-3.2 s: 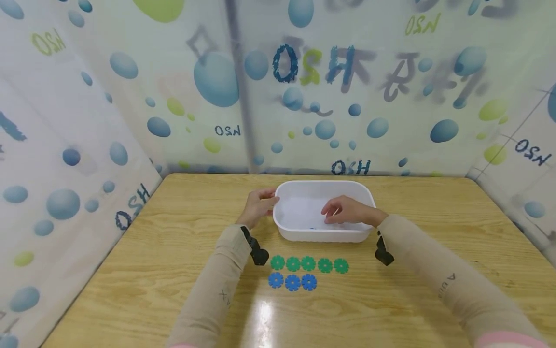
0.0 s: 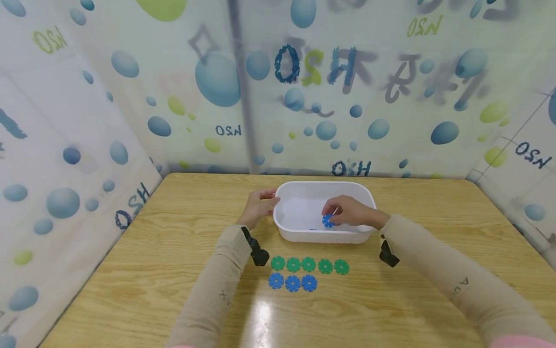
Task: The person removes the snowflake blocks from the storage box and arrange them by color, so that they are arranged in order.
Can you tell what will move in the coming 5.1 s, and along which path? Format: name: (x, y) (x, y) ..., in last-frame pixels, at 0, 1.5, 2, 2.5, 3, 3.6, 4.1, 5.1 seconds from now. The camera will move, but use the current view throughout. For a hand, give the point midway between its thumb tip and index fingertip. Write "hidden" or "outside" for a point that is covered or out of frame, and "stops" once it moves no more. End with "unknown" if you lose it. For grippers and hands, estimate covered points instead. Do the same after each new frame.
blue snowflake block: (328, 220) (329, 277) (328, 282) (327, 283) stops
right hand: (322, 220) (322, 274) (320, 279) (320, 281) (319, 283) (324, 253) (334, 217) (333, 227)

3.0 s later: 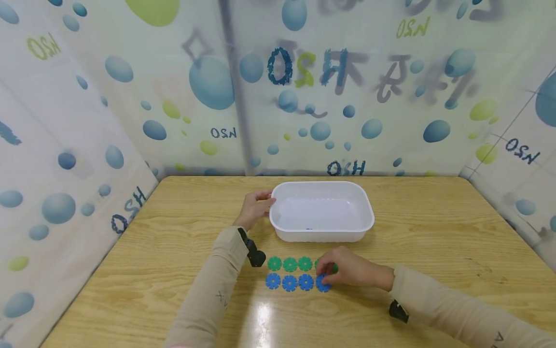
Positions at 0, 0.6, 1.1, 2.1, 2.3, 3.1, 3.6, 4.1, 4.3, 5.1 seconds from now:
right hand: (315, 282) (319, 252) (329, 216) (329, 226) (329, 230) (310, 232) (298, 230) (300, 232) (302, 231) (311, 222)

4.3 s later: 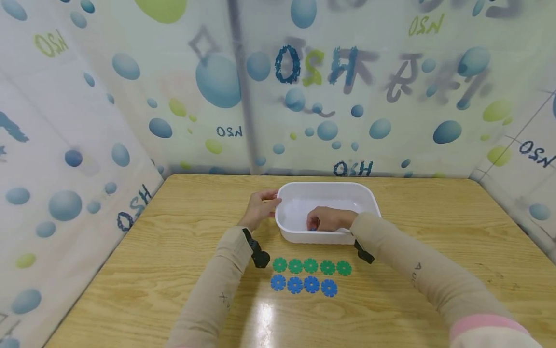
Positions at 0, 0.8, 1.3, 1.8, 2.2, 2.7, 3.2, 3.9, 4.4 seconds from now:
blue snowflake block: (314, 229) (323, 226) (336, 235) (346, 263) (347, 275) (348, 281) (348, 285) stops
right hand: (308, 233) (318, 223) (332, 232) (340, 259) (340, 272) (340, 276) (342, 280) (340, 273) (336, 241)

